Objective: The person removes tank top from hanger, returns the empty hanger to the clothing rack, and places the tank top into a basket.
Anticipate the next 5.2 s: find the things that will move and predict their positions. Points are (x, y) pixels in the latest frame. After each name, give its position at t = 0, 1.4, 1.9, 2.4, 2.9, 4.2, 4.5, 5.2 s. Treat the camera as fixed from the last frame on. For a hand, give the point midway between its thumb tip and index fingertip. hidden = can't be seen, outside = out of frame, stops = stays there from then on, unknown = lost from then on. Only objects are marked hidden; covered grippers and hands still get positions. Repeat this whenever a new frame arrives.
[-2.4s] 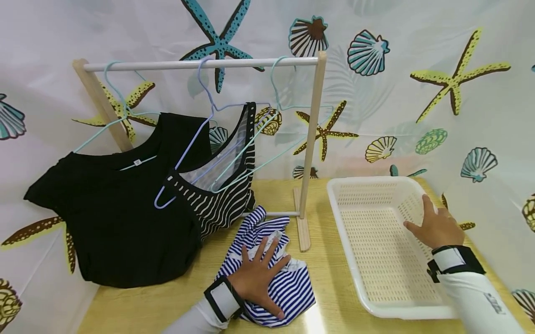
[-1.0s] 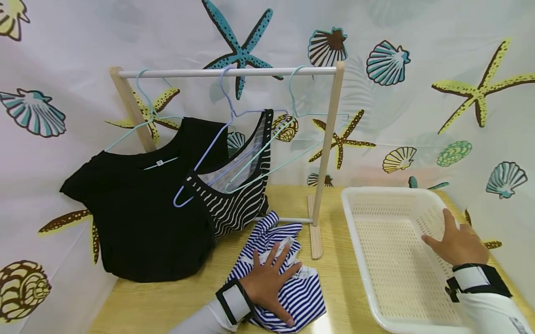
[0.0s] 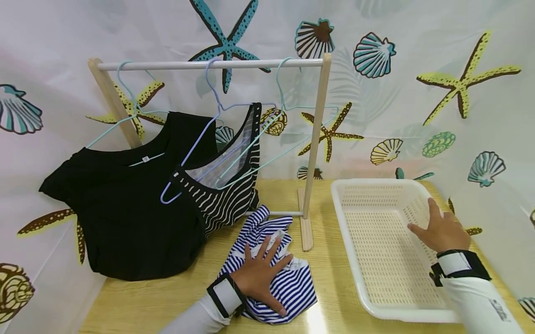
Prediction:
blue and white striped top: (273, 270) (273, 270) (273, 270) (275, 277) (276, 281) (278, 284) (276, 282) (281, 253)

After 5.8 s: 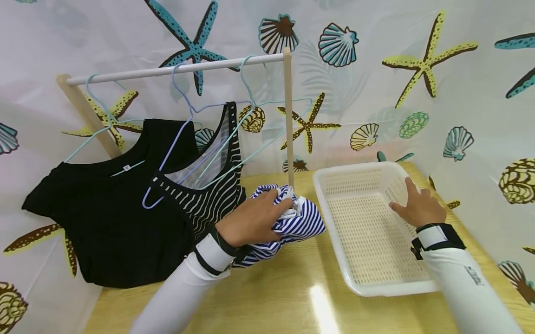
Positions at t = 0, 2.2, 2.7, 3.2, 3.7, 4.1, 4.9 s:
blue and white striped top: (283, 223) (381, 224) (376, 235) (375, 238) (368, 248) stops
left hand: (287, 218) (377, 217) (372, 219) (374, 220) (374, 214) (368, 207) unknown

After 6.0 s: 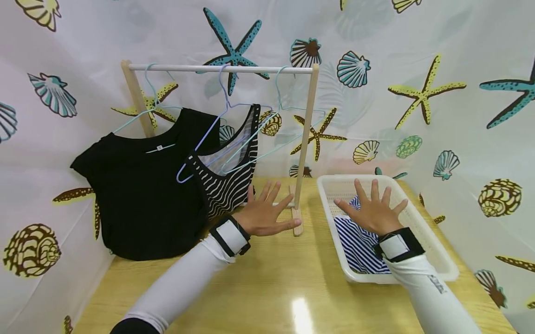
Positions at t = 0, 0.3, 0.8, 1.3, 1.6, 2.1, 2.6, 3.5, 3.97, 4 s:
left hand: (296, 204) (274, 202) (261, 199) (246, 194) (245, 190) (216, 169) (206, 153) (210, 142) (204, 143) (204, 143)
right hand: (346, 190) (322, 189) unknown

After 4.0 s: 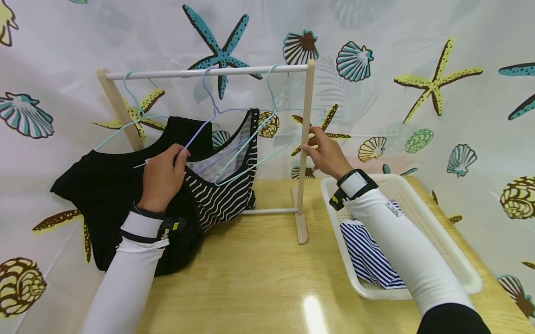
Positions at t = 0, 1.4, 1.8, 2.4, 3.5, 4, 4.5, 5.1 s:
black tank top with white stripes: (224, 186) (186, 195) (169, 211) (171, 248) (232, 258) (234, 259) (237, 263) (240, 265)
lavender-blue wire hanger: (217, 136) (155, 151) (132, 169) (146, 217) (242, 219) (244, 222) (251, 229) (258, 230)
left hand: (193, 153) (103, 179) (64, 207) (61, 234) (184, 221) (190, 224) (195, 233) (199, 235)
right hand: (303, 142) (302, 141) (302, 140) (303, 140) (302, 141) (302, 141) (307, 152) (305, 207)

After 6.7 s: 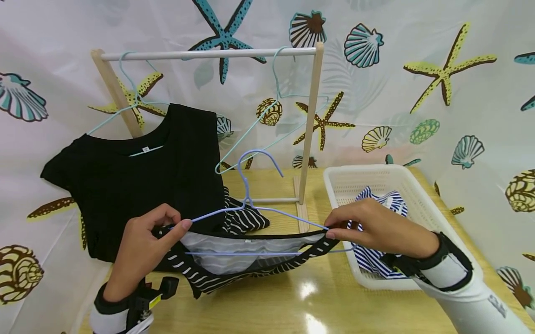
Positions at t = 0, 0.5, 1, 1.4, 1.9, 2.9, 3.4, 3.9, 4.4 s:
lavender-blue wire hanger: (251, 226) (248, 225) (246, 224) (241, 224) (239, 224) (228, 219) (226, 207) (239, 207) (240, 207)
left hand: (192, 221) (188, 221) (186, 222) (183, 224) (181, 223) (168, 218) (177, 215) (191, 214) (191, 215)
right hand: (326, 231) (329, 229) (333, 228) (337, 228) (344, 225) (353, 228) (352, 226) (341, 220) (335, 221)

